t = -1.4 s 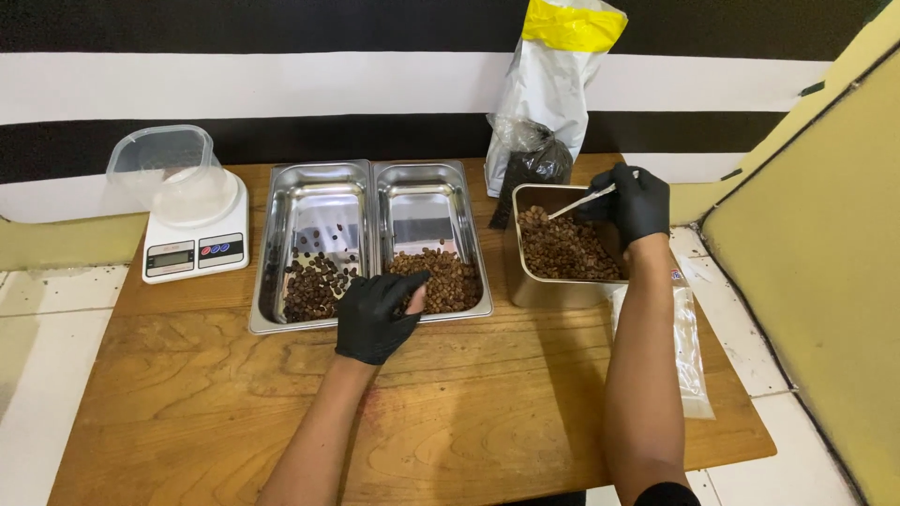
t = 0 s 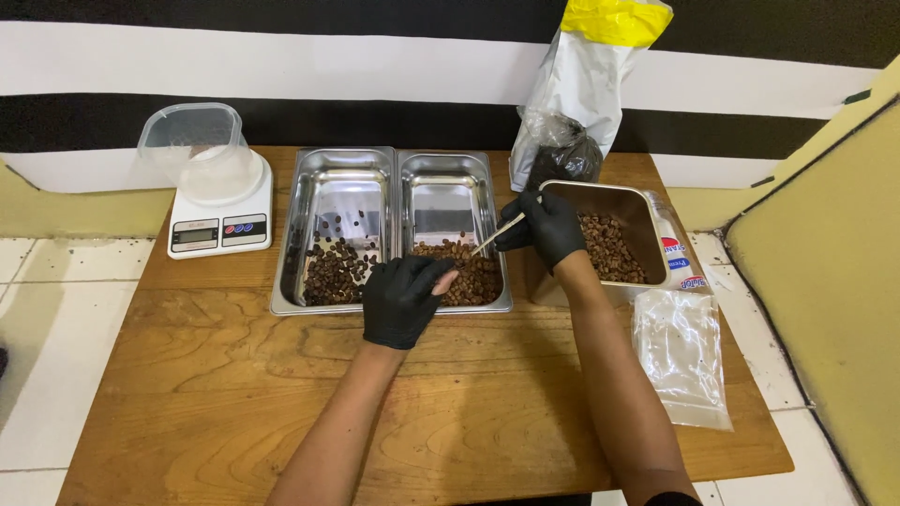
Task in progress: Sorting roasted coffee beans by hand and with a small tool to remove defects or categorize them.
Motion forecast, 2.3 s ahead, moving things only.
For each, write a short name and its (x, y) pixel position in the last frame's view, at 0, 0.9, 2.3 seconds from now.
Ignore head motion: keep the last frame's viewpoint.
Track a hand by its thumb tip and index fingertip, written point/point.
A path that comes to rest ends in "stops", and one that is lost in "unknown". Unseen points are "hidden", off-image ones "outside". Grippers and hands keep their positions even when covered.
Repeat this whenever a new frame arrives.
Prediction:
left hand: (456, 272)/(451, 260) (427, 266)/(426, 251) (456, 265)/(457, 252)

